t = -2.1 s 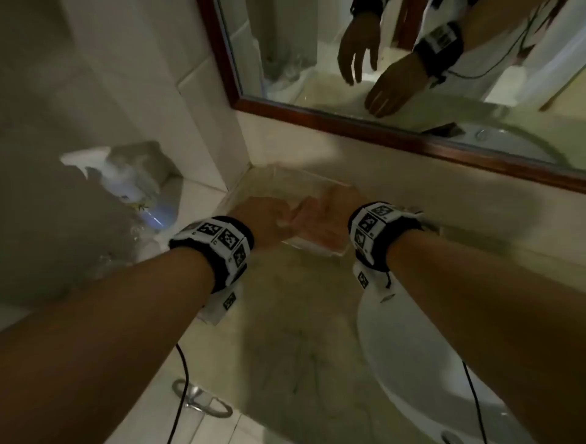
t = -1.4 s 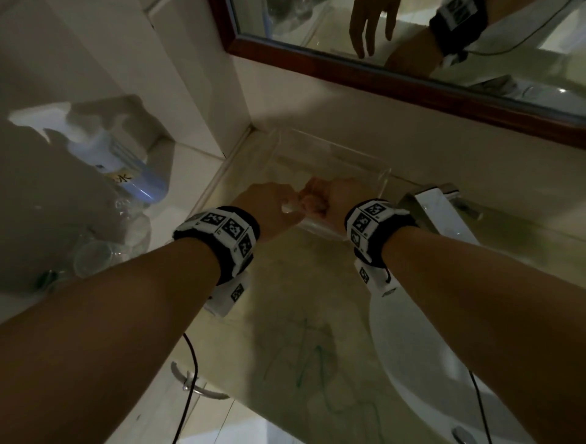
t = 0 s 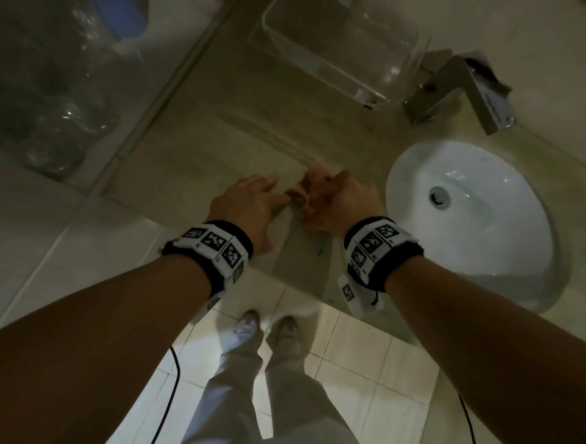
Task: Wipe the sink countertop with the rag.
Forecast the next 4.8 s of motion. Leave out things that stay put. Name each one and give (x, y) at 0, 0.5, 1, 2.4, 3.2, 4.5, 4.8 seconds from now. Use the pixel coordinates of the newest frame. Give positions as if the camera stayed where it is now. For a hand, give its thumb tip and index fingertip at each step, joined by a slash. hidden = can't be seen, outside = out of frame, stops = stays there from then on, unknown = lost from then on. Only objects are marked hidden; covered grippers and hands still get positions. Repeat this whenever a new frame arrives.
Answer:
small pink rag: (313, 194) (278, 248) (332, 186) (358, 278) (397, 278) (497, 355) (540, 338)
left hand: (274, 246)/(290, 193) (269, 221)/(290, 195) (270, 248)/(288, 194) (336, 285)/(347, 232) (344, 298)/(359, 246) (435, 359)/(440, 328) (448, 355)/(446, 325)
right hand: (304, 204)/(316, 204) (277, 252)/(280, 265) (339, 194)/(339, 189) (362, 292)/(359, 289) (398, 291)/(400, 286) (499, 369)/(493, 366) (536, 355)/(541, 343)

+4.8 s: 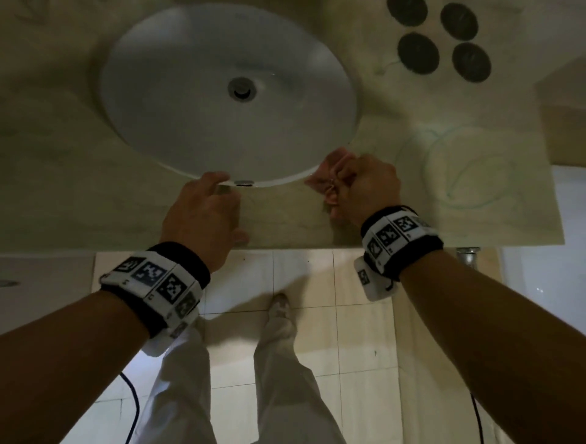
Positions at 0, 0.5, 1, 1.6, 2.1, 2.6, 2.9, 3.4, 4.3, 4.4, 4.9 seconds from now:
small pink rag: (332, 176) (241, 193) (305, 179) (370, 153) (395, 162) (428, 110) (428, 179) (479, 123) (500, 169) (508, 143) (516, 167)
left hand: (244, 241)/(230, 210) (234, 229)/(224, 161) (282, 239)/(294, 180) (315, 223)/(325, 196) (364, 195)/(364, 170) (389, 180)/(389, 139) (406, 176)/(402, 137) (418, 181)/(417, 125) (436, 191)/(436, 128) stops
right hand: (333, 195)/(336, 181) (240, 205)/(244, 198) (303, 196)/(302, 187) (377, 163)/(375, 164) (401, 177)/(394, 176) (433, 125)/(433, 119) (439, 201)/(436, 194) (488, 138)/(481, 129) (504, 187)/(501, 174) (514, 156)/(510, 146) (519, 183)/(515, 172)

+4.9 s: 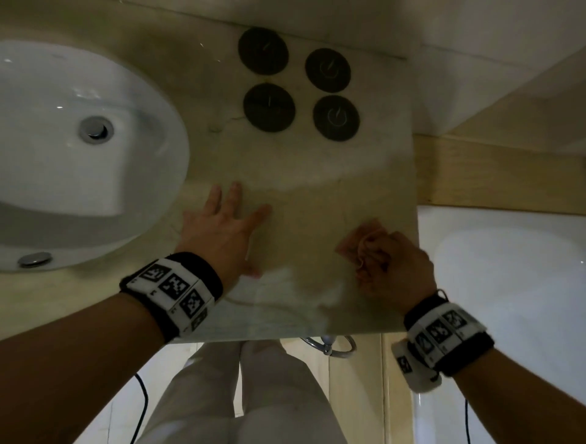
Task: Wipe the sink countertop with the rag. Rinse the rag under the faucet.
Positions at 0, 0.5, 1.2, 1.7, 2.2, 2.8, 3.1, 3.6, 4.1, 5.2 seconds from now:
small pink rag: (364, 247) (259, 210) (105, 208) outside outside outside outside outside outside outside
left hand: (264, 273)/(268, 200) (234, 275)/(242, 204) (86, 231)/(93, 181) outside outside outside outside outside outside outside
right hand: (364, 266)/(364, 252) (260, 224)/(257, 212) (99, 221)/(91, 201) outside outside outside outside outside outside outside

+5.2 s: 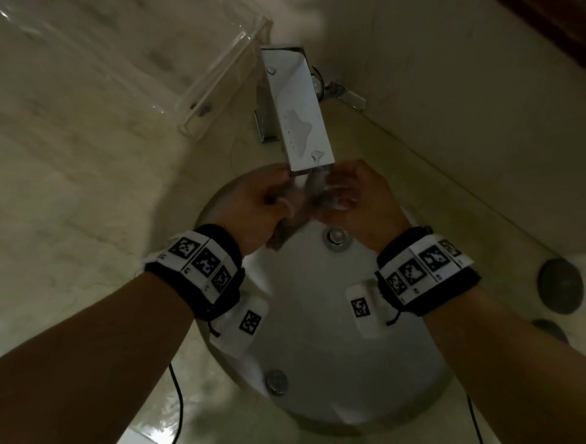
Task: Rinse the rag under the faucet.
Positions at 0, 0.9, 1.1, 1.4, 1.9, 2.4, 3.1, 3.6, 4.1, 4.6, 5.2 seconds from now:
small pink rag: (300, 207) (315, 211) (303, 212) (299, 200) (312, 197) (307, 201) (314, 194) (299, 200) (306, 210) (308, 205) (315, 211)
left hand: (298, 192)/(313, 188) (298, 192)/(307, 193) (292, 191)/(294, 169) (310, 202)/(314, 195) (309, 208)/(297, 208) (295, 194)/(292, 186) (296, 189)/(296, 185) (302, 213)/(288, 176) (307, 226)/(304, 186) (313, 219)/(315, 183) (304, 217)/(292, 218)
right hand: (310, 214)/(325, 180) (320, 226)/(338, 192) (317, 230)/(333, 191) (310, 198)/(321, 150) (328, 183)/(330, 172) (317, 193)/(323, 172) (327, 182)/(335, 174) (318, 204)/(329, 160) (314, 231)/(319, 189) (303, 215)/(302, 175) (320, 184)/(330, 181)

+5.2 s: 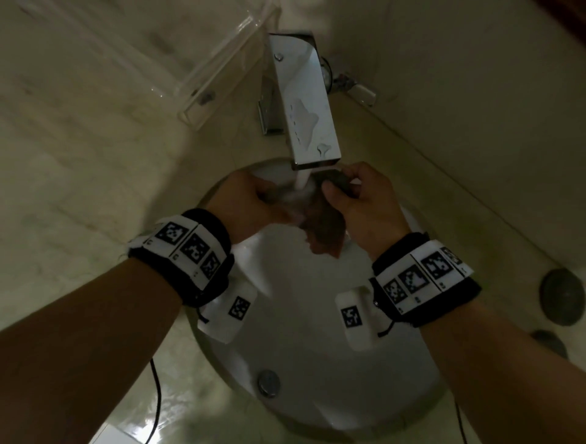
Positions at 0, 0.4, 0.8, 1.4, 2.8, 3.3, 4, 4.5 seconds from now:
small pink rag: (316, 209) (300, 196) (300, 196) (304, 202) (301, 212) (294, 203) (311, 211) (311, 199)
left hand: (304, 214)/(292, 214) (288, 182)/(278, 155) (294, 212)/(289, 179) (277, 194)/(284, 169) (285, 175)/(295, 183) (290, 179)/(292, 187) (293, 209)/(288, 207) (299, 203)/(287, 210)
right hand: (322, 181)/(333, 178) (316, 197)/(326, 164) (309, 212)/(314, 175) (324, 204)/(333, 169) (320, 198)/(314, 194) (324, 187)/(336, 184) (322, 185)/(307, 177) (323, 181)/(311, 176)

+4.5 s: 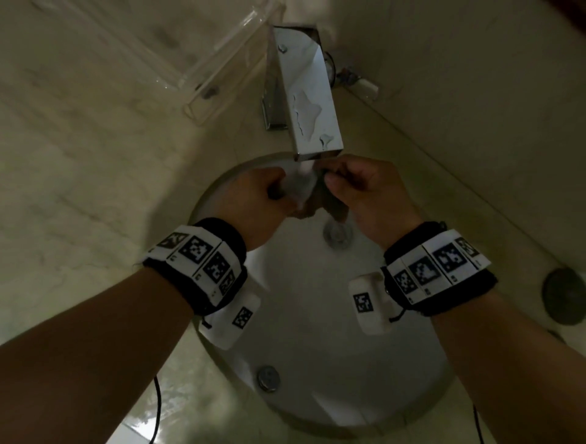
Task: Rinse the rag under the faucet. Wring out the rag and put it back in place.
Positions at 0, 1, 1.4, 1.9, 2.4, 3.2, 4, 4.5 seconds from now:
small pink rag: (313, 192) (302, 196) (297, 197) (296, 191) (339, 223) (413, 292) (379, 310) (381, 300)
left hand: (300, 197)/(288, 204) (295, 184)/(290, 182) (309, 180)/(303, 183) (308, 195)/(315, 191) (333, 215)/(335, 205) (407, 315)/(409, 297) (357, 302)/(355, 324) (366, 292)/(342, 300)
right hand: (325, 174)/(313, 168) (314, 197)/(328, 189) (315, 188)/(319, 168) (352, 131)/(367, 98) (346, 230)/(353, 205) (404, 297)/(427, 274) (374, 309)/(398, 327) (372, 328)/(381, 317)

